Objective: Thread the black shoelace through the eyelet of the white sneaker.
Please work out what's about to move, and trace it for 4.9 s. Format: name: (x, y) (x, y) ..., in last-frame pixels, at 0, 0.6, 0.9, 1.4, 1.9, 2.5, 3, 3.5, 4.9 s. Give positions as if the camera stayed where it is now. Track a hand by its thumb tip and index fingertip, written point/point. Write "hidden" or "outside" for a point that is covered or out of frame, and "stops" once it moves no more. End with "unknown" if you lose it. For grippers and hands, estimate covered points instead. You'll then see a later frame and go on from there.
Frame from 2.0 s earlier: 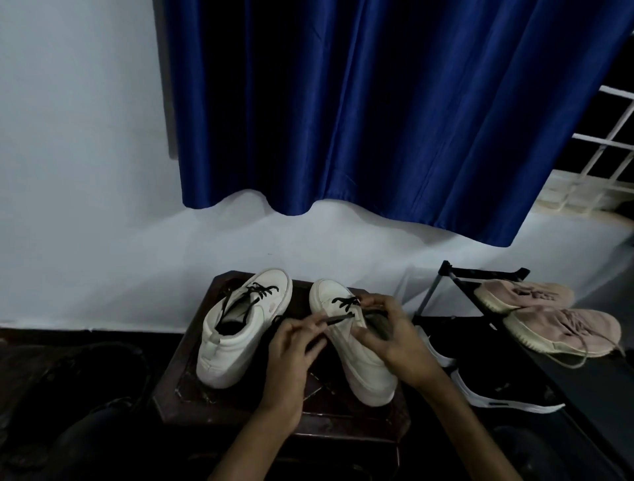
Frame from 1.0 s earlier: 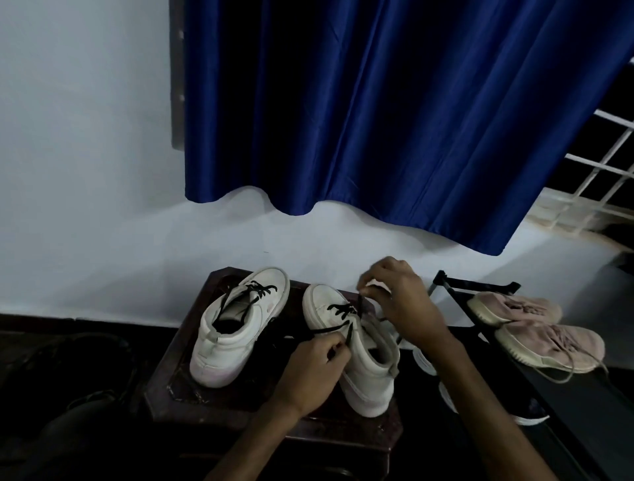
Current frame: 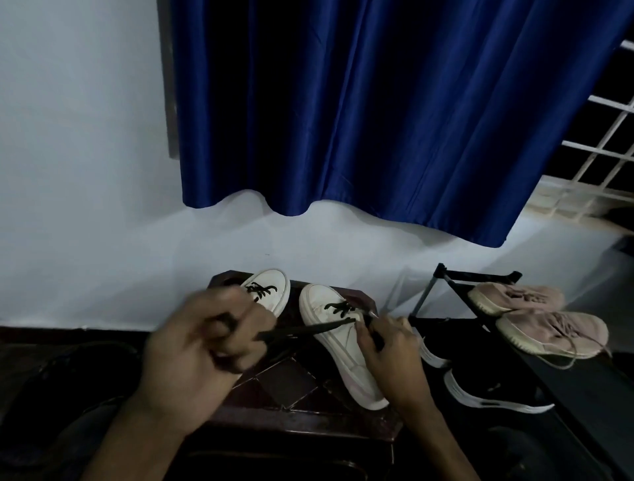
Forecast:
white sneaker: (349, 345) (350, 346) (354, 351) (354, 351) (354, 351) (360, 347) (368, 352) (371, 354) (375, 358)
black shoelace: (335, 320) (343, 328) (307, 340) (310, 288) (310, 278) (342, 316) (348, 314) hidden hidden
right hand: (359, 322)/(373, 345) (364, 307)/(377, 331) (301, 339)/(298, 323) (305, 289)/(304, 286) (305, 279)/(307, 273) (370, 332)/(364, 319) (374, 308)/(374, 313) (375, 309)/(373, 311) (376, 305)/(378, 315)

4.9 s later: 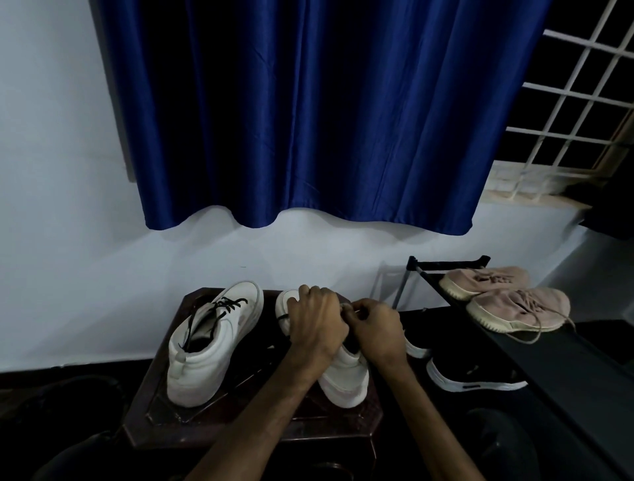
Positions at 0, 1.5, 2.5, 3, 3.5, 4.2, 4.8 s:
white sneaker: (337, 357) (336, 348) (338, 333) (333, 330) (327, 334) stops
black shoelace: hidden (331, 314) (324, 312) (320, 305) stops
left hand: (336, 301)/(328, 301) (330, 328)/(321, 314) (326, 324)/(300, 311) (324, 312)/(292, 289) (307, 317)/(287, 291) (306, 316)/(291, 300) (301, 302)/(294, 322)
right hand: (344, 304)/(349, 314) (347, 310)/(345, 320) (349, 351)/(357, 353) (330, 321)/(339, 326) (327, 311)/(327, 311) (331, 333)/(340, 337) (324, 317)/(329, 325)

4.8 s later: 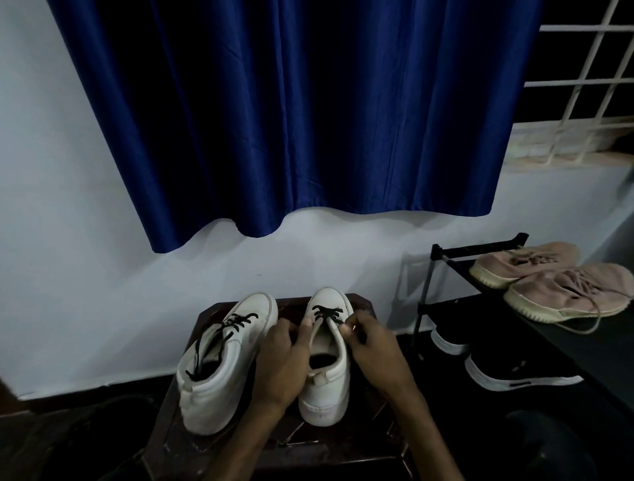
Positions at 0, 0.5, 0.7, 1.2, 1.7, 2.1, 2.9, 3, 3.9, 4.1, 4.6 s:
black shoelace: (328, 315) (323, 279) (318, 249) (297, 173) (311, 157) (314, 169) (316, 160) (315, 166) (296, 248) (311, 235) (310, 280)
left hand: (310, 314)/(306, 335) (284, 161)/(295, 176) (286, 63)/(314, 78) outside outside outside outside outside (298, 60)/(314, 99) (323, 26)/(345, 81) (311, 211)/(319, 235)
right hand: (339, 326)/(345, 334) (359, 183)/(340, 188) (354, 95)/(313, 71) outside outside outside outside outside (318, 44)/(336, 117) outside (331, 201)/(348, 225)

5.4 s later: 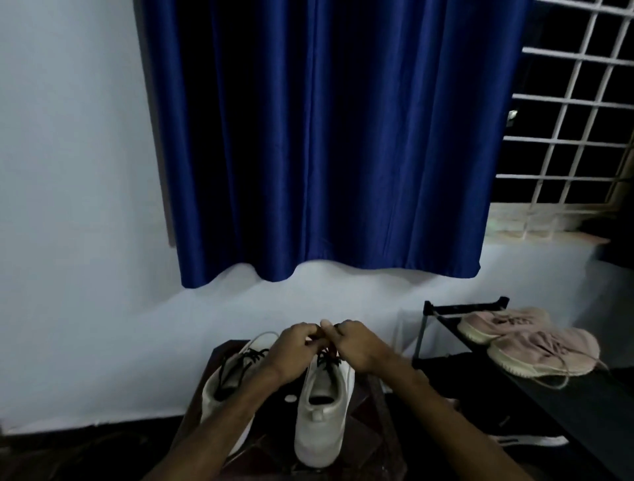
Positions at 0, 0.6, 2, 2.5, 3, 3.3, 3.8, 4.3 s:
black shoelace: (328, 355) (335, 343) (341, 331) (346, 309) (337, 327) (346, 318) (348, 322) (338, 343)
left hand: (329, 342)/(333, 347) (319, 377)/(323, 370) (334, 362)/(332, 353) (360, 299)/(368, 299) (346, 289)/(340, 294) (351, 336)/(330, 310) (344, 331)/(352, 351) (335, 331)/(340, 332)
right hand: (321, 321)/(336, 352) (335, 325)/(338, 341) (351, 314)/(368, 332) (354, 250)/(358, 269) (344, 300)/(322, 298) (350, 290)/(351, 303) (350, 285)/(342, 304) (343, 321)/(332, 324)

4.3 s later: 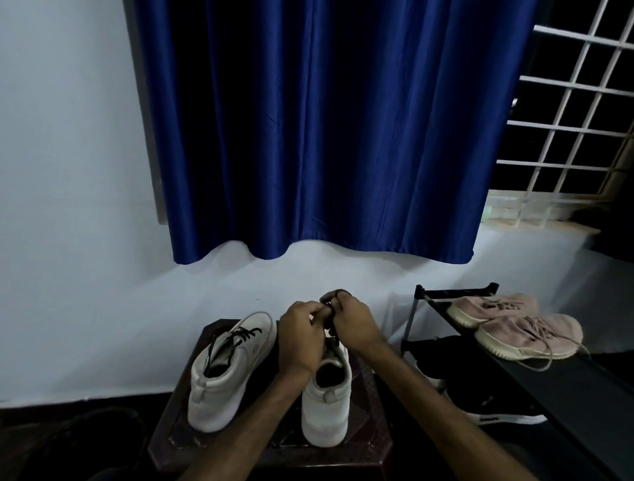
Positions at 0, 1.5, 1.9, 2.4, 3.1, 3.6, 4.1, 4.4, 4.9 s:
white sneaker: (327, 389) (319, 386) (319, 387) (319, 387) (320, 386) (320, 382) (323, 372) stops
white sneaker: (229, 371) (229, 371) (229, 371) (229, 371) (229, 371) (229, 371) (215, 377) (223, 375) (230, 375)
black shoelace: (330, 322) (312, 343) (325, 354) (318, 347) (318, 345) (324, 344) stops
left hand: (327, 310)/(331, 312) (320, 347)/(314, 335) (314, 346)/(311, 344) (312, 343)/(313, 341) (316, 346)/(311, 343) (320, 358)/(316, 347) (208, 340)/(217, 333) (205, 343)/(215, 335) (227, 346)/(226, 334)
right hand: (335, 301)/(324, 304) (316, 361)/(323, 354) (331, 348)/(329, 334) (342, 367)/(324, 356) (317, 365)/(323, 352) (333, 378)/(328, 378) (228, 339)/(230, 328) (210, 352)/(219, 329) (237, 333)/(243, 325)

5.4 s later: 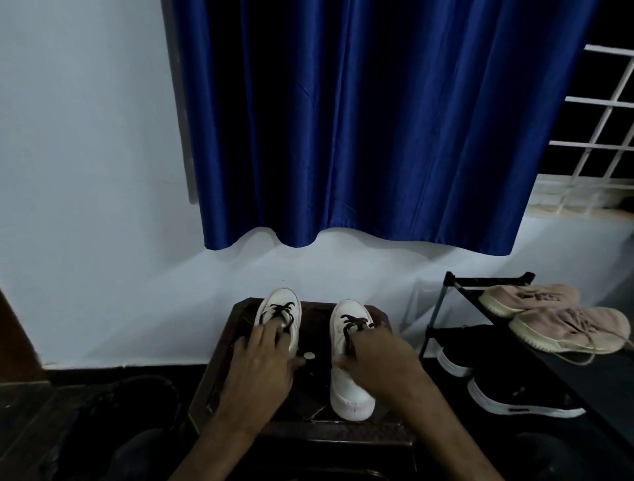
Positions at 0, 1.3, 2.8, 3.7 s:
white sneaker: (352, 359) (430, 287) outside outside
white sneaker: (273, 337) (375, 270) outside outside
black shoelace: (356, 323) (428, 275) outside outside
left hand: (300, 365)/(284, 356) (365, 339)/(380, 325) (613, 381)/(625, 379) outside
right hand: (333, 353)/(354, 348) (388, 370)/(393, 348) outside outside

